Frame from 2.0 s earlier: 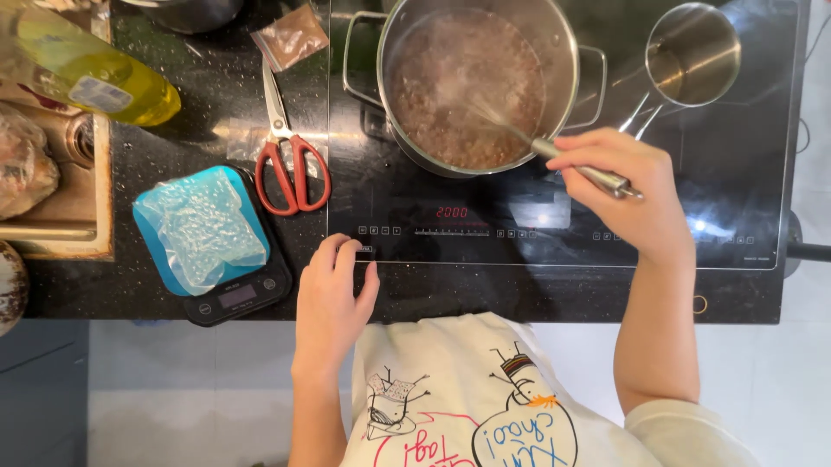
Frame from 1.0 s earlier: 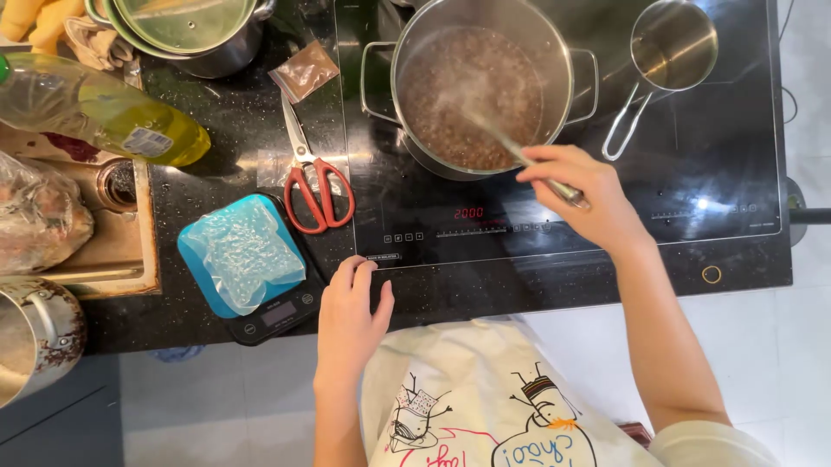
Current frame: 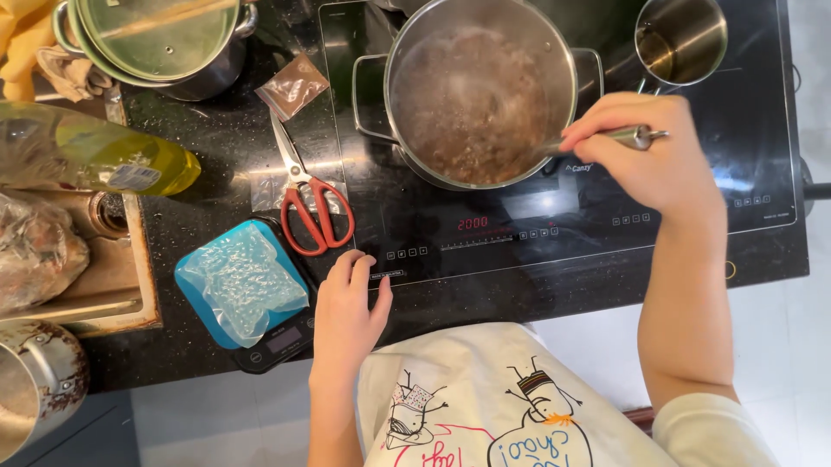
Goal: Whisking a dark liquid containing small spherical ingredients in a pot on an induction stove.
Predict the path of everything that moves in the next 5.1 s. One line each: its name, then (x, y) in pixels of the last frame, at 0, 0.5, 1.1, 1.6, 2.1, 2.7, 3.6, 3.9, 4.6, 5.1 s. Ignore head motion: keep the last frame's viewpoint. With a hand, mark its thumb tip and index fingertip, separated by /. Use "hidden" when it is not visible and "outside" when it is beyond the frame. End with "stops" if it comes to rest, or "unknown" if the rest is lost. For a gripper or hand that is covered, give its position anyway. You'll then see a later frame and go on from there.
metal balloon whisk: (578, 144) (530, 102) (578, 112) (551, 151) (527, 120) (600, 126) (563, 150) (556, 156) (579, 154) (554, 162)
right hand: (583, 149)/(568, 141) (535, 122)/(529, 112) (584, 115)/(577, 114) (571, 162)/(557, 153) (535, 140)/(526, 127) (637, 155)/(627, 140) (580, 177)/(572, 166) (577, 181)/(568, 171) (608, 184)/(599, 174) (567, 187)/(557, 178)

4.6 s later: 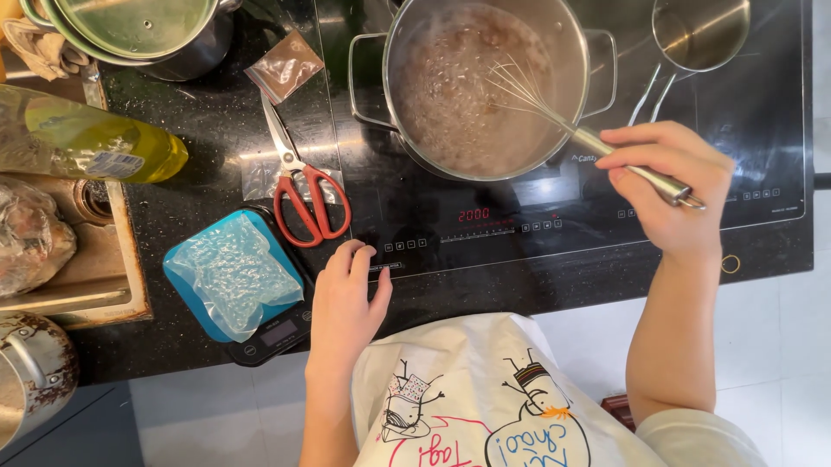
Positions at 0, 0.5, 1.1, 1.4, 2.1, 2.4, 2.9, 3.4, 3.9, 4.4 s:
metal balloon whisk: (587, 139) (561, 148) (579, 144) (565, 145) (565, 137) (574, 137) (559, 138) (579, 139) (543, 139) (548, 145)
right hand: (617, 171)/(608, 161) (574, 174)/(563, 165) (607, 180)/(600, 170) (587, 175)/(578, 162) (588, 171)/(581, 164) (598, 172)/(592, 164) (579, 172)/(567, 162) (603, 177)/(598, 168) (557, 176)/(544, 168) (568, 184)/(562, 171)

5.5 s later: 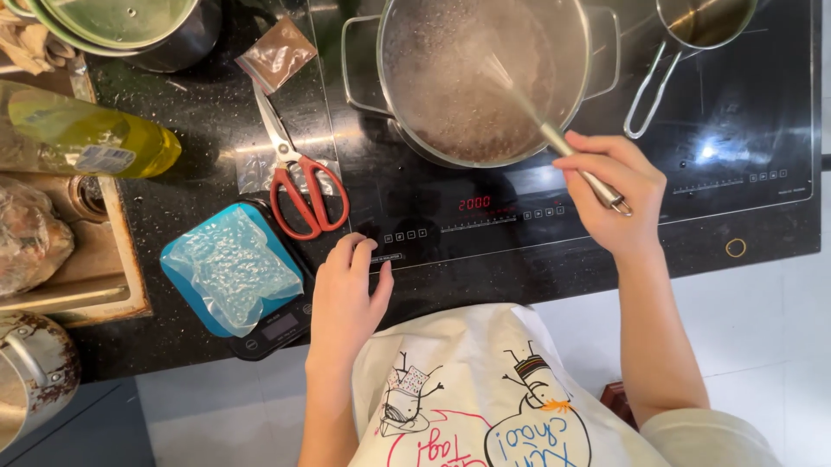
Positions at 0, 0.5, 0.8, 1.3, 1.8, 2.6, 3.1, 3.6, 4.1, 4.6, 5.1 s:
metal balloon whisk: (551, 135) (560, 140) (524, 145) (539, 145) (556, 142) (550, 161) (544, 163) (533, 164) (525, 166) (534, 163) (534, 163)
right hand: (572, 169)/(563, 158) (588, 173)/(583, 165) (541, 176)/(531, 165) (567, 182)/(557, 170) (589, 176)/(586, 169) (599, 197)/(597, 186) (590, 206)/(590, 195) (572, 237)/(583, 204) (548, 230)/(561, 206) (555, 230)/(571, 207) (555, 233)/(572, 208)

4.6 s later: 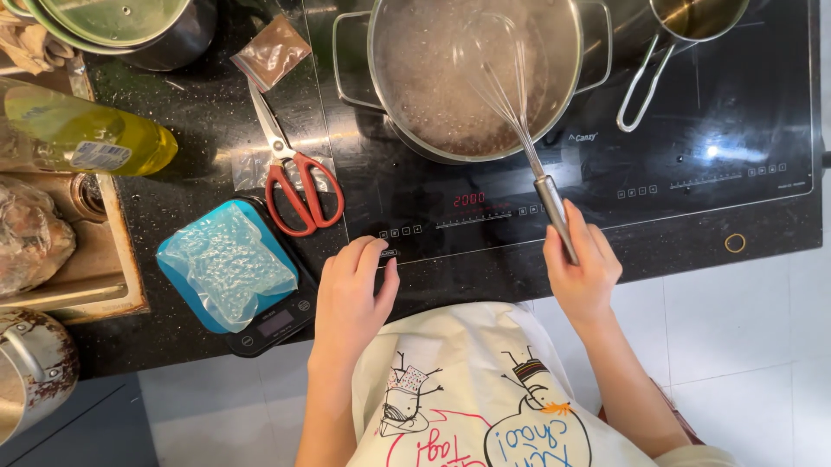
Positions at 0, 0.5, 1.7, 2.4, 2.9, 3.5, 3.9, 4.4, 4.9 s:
metal balloon whisk: (532, 157) (532, 158) (499, 172) (429, 147) (432, 148) (420, 152) (347, 186) (228, 315) (183, 369)
left hand: (391, 264)/(383, 244) (393, 265)/(386, 245) (528, 244)/(530, 240) (421, 225)/(431, 244) (420, 217)/(422, 238) (412, 231)/(419, 254) (362, 275)/(383, 291) (278, 378)/(305, 375) (240, 421)/(267, 411)
right hand: (554, 225)/(570, 201) (554, 227)/(571, 202) (517, 255)/(534, 230) (549, 217)/(546, 207) (539, 227)/(535, 216) (531, 232)/(524, 226) (495, 231)/(484, 229) (375, 282)/(362, 281) (301, 286)/(286, 285)

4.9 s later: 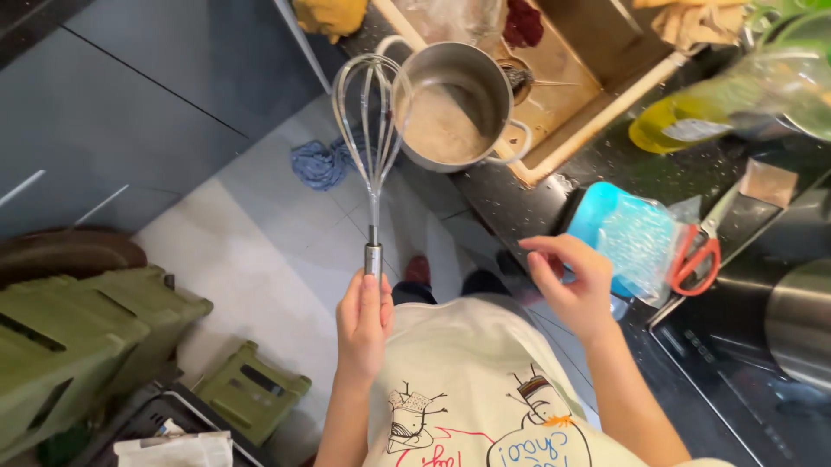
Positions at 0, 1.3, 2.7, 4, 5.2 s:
metal balloon whisk: (375, 197) (339, 201) (527, 265) (686, 321) (677, 335)
long black chopstick: hidden (455, 9) (784, 412) (786, 401) (797, 425)
left hand: (368, 278)/(388, 293) (322, 275)/(335, 291) (468, 322)/(465, 335) (631, 358)/(611, 374) (623, 360)/(601, 368)
right hand: (534, 256)/(528, 245) (484, 12)/(500, 0) outside (772, 372)/(814, 381) (772, 379)/(812, 397)

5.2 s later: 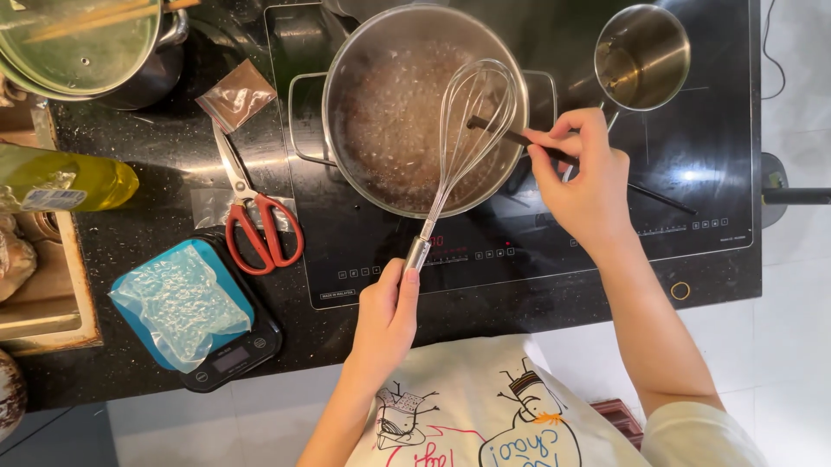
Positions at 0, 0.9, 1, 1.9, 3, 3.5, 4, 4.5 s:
metal balloon whisk: (441, 195) (416, 192) (403, 192) (410, 200) (391, 197) (400, 216) (419, 206) (418, 197)
long black chopstick: (580, 165) (597, 181) (604, 187) (598, 204) (567, 242) (455, 272) (197, 273) (198, 280)
left hand: (414, 271)/(413, 291) (394, 264)/(401, 290) (388, 263)/(396, 286) (392, 269)/(397, 296) (380, 273)/(386, 294) (387, 275)/(388, 291) (408, 271)/(401, 279) (409, 268)/(402, 277)
right hand: (533, 146)/(562, 131) (553, 165)/(580, 146) (557, 166)/(585, 147) (561, 182)/(588, 164) (507, 272)/(502, 284) (397, 330)/(376, 339) (240, 343)/(215, 339) (239, 332)/(244, 325)

